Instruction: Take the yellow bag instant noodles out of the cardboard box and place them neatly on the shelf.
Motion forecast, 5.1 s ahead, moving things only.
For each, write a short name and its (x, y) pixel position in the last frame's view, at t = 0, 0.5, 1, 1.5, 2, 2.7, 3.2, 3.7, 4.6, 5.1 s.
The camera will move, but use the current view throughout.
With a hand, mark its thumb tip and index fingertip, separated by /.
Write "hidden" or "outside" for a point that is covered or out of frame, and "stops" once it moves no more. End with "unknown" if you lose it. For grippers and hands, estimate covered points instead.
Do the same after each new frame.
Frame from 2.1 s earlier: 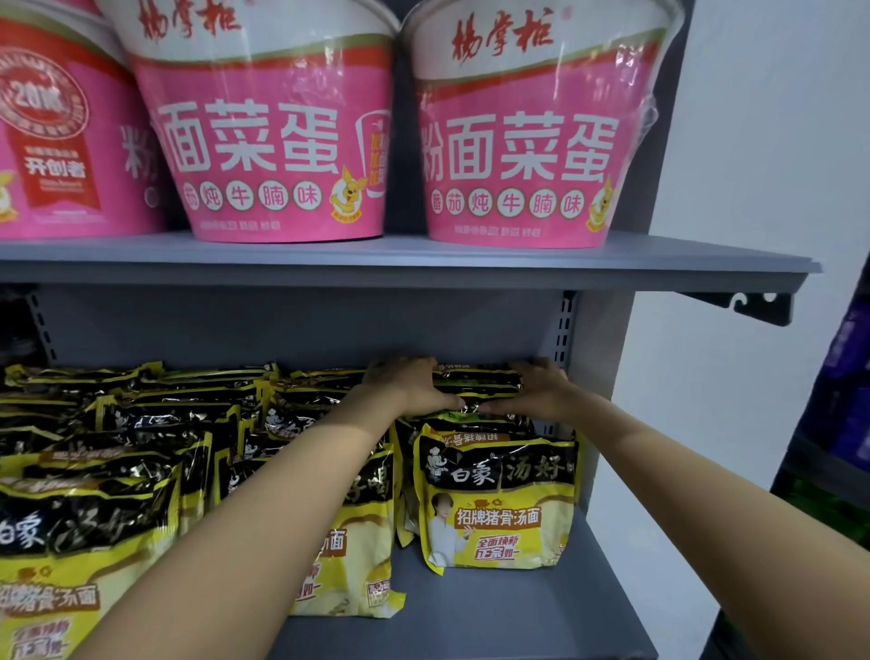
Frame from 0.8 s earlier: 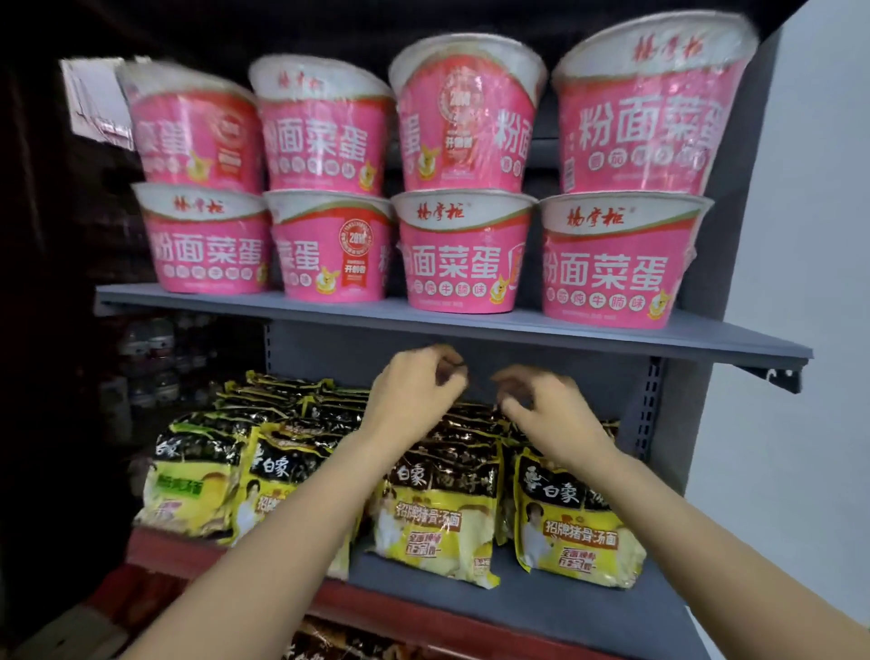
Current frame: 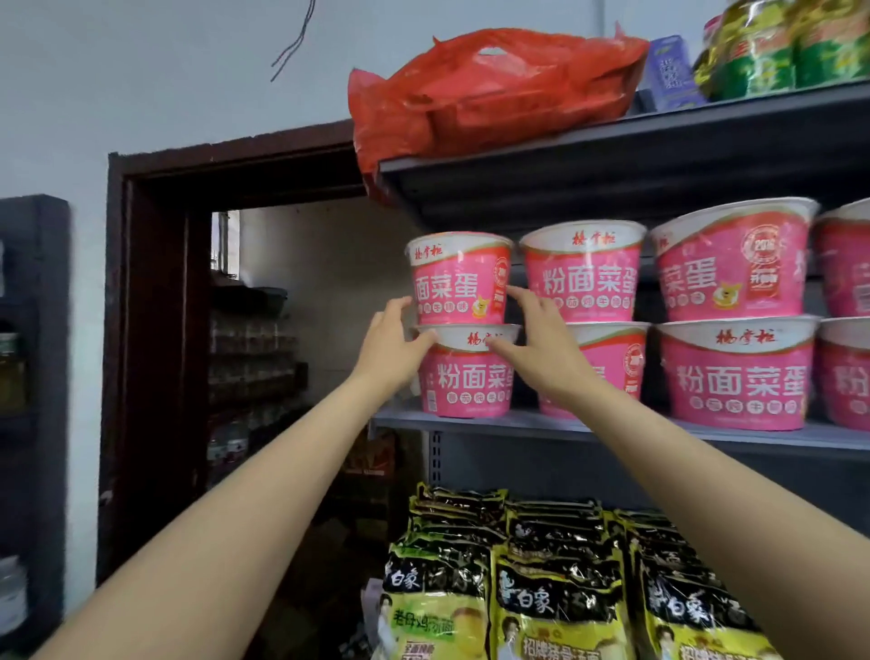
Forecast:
pink instant noodle cup: (459, 279) (457, 275) (457, 277) (445, 277) (457, 277) (454, 278) (449, 276) stops
pink instant noodle cup: (468, 372) (461, 370) (458, 370) (455, 369) (457, 369) (450, 369) (448, 368) (446, 367) stops
pink instant noodle cup: (595, 367) (595, 367) (595, 367) (595, 367) (595, 367) (595, 367) (595, 367) (595, 367) (580, 368) (574, 369)
left hand: (440, 325)/(415, 294) (443, 318)/(424, 281) (452, 329)/(428, 286) (443, 340)/(425, 288) (450, 339)/(421, 285) (429, 339)/(411, 293) (426, 333)/(402, 294) (416, 328)/(402, 280) (550, 332)/(536, 324) (558, 309)/(546, 312)
right hand: (484, 332)/(505, 282) (458, 332)/(494, 261) (464, 329)/(489, 272) (434, 295)/(465, 225) (442, 304)/(497, 230) (433, 305)/(498, 236) (440, 300)/(473, 269) (413, 320)/(466, 281) (602, 323)/(624, 316) (617, 320)/(626, 324)

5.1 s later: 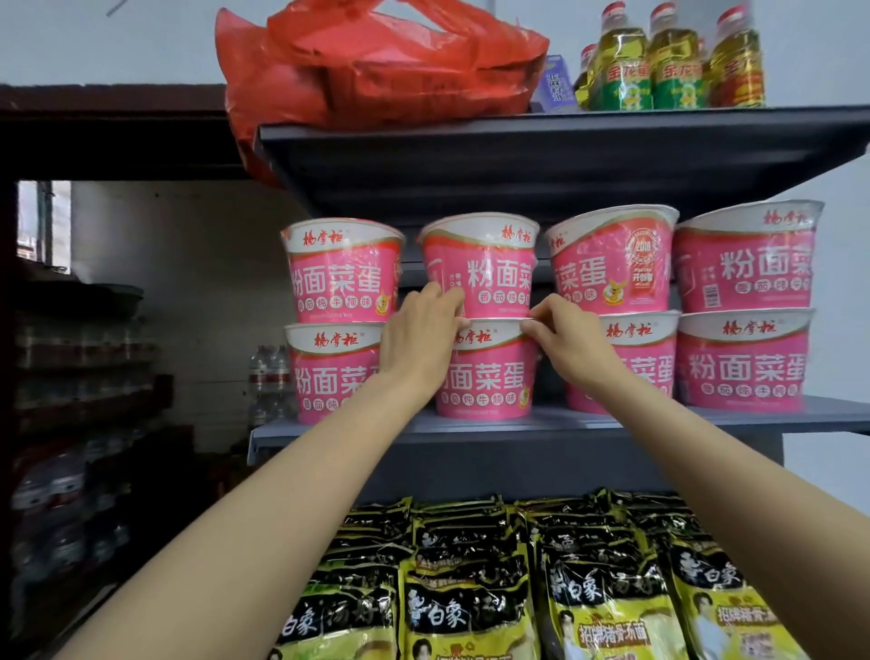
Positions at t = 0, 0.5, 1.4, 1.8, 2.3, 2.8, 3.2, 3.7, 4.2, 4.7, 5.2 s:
pink instant noodle cup: (339, 372) (339, 372) (339, 372) (339, 372) (339, 372) (354, 371) (357, 371) (347, 373) stops
pink instant noodle cup: (484, 369) (483, 368) (483, 368) (490, 369) (483, 370) (479, 369) (473, 370) (476, 369) (464, 368) stops
pink instant noodle cup: (628, 361) (628, 361) (628, 361) (628, 361) (628, 361) (628, 361) (628, 361) (628, 361) (613, 365) stops
left hand: (468, 306)/(456, 309) (478, 312)/(433, 253) (470, 294)/(445, 268) (477, 321)/(441, 289) (460, 331)/(437, 293) (357, 387)/(348, 308) (353, 377)/(350, 310) (464, 350)/(449, 317) (612, 336)/(584, 293) (591, 325)/(581, 311) (608, 322)/(572, 266)
right hand: (524, 317)/(531, 321) (487, 300)/(508, 274) (476, 287)/(527, 254) (487, 316)/(512, 280) (496, 324)/(521, 275) (461, 389)/(458, 304) (462, 385)/(451, 313) (510, 347)/(521, 302) (633, 309)/(682, 253) (606, 287)/(678, 216) (617, 297)/(672, 244)

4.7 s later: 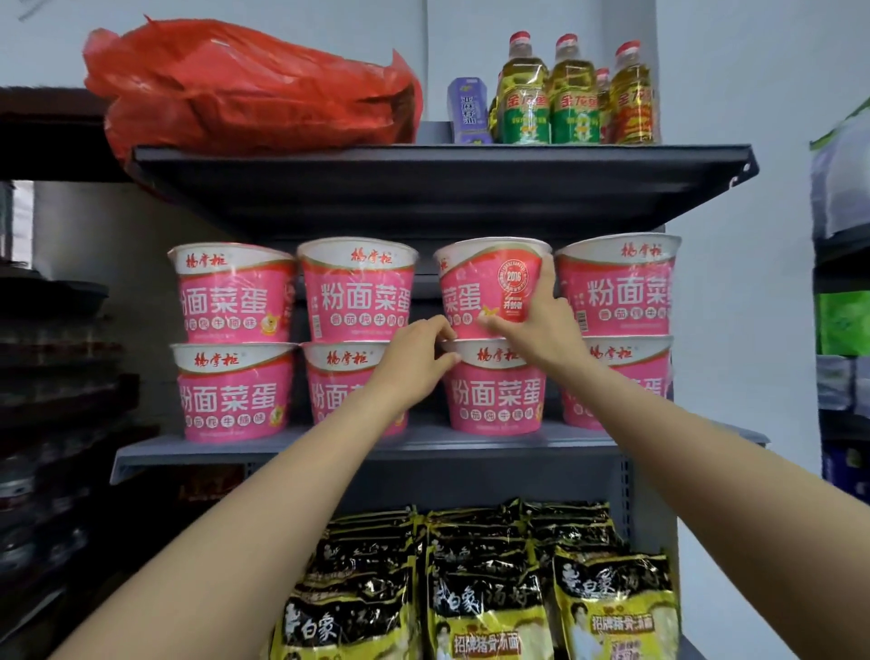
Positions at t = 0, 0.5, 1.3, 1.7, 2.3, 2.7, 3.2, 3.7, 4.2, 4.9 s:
pink instant noodle cup: (618, 286) (618, 286) (618, 286) (618, 286) (618, 286) (618, 286) (620, 286) (627, 285) (628, 286) (679, 288)
pink instant noodle cup: (624, 380) (624, 380) (624, 380) (624, 380) (624, 380) (624, 380) (609, 382) (610, 384) (614, 382) (655, 384)
left hand: (460, 350)/(455, 336) (476, 347)/(451, 291) (464, 338)/(454, 290) (471, 336)/(457, 289) (481, 325)/(443, 270) (489, 340)/(480, 312) (615, 373)/(582, 320) (614, 352)/(592, 332) (605, 358)/(587, 321) (630, 368)/(612, 336)
right hand: (476, 314)/(547, 247) (487, 323)/(544, 273) (482, 345)/(509, 310) (483, 330)/(511, 305) (493, 317)/(520, 300) (521, 341)/(531, 320) (619, 372)/(667, 337) (632, 382)/(644, 341) (621, 376)/(635, 315) (640, 383)/(653, 329)

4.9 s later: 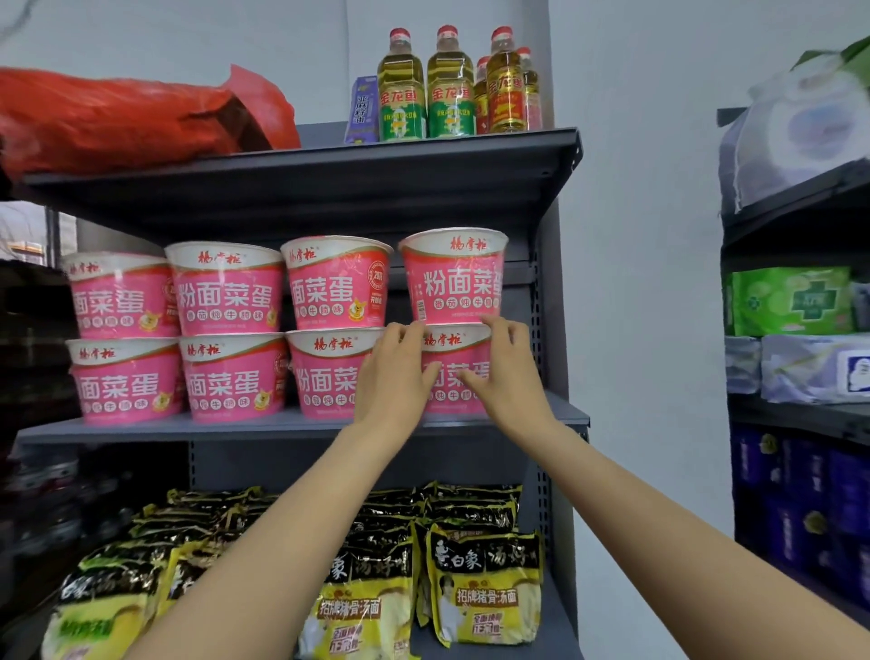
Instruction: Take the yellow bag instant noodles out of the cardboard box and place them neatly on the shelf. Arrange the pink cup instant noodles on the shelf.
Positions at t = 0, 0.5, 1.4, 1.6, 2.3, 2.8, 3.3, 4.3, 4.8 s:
pink instant noodle cup: (454, 276) (431, 287) hidden hidden hidden hidden hidden hidden hidden
pink instant noodle cup: (454, 369) (429, 388) hidden hidden hidden hidden hidden hidden hidden
left hand: (440, 354)/(430, 324) (399, 582)/(399, 586) unknown
right hand: (460, 368)/(480, 316) (449, 618)/(437, 607) unknown

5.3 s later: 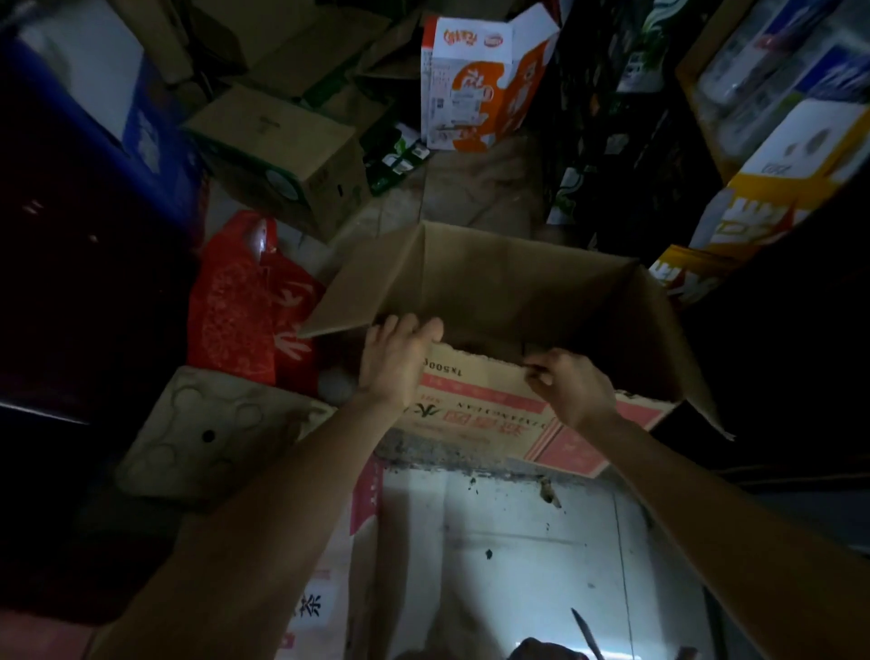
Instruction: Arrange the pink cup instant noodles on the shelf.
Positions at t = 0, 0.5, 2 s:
open cardboard box: (506, 351) (493, 331) (521, 362)
left hand: (425, 355)/(435, 336) (509, 395)/(448, 341) (461, 418)/(437, 369)
right hand: (527, 373)/(517, 361) (537, 394)/(534, 382) (543, 472)/(541, 437)

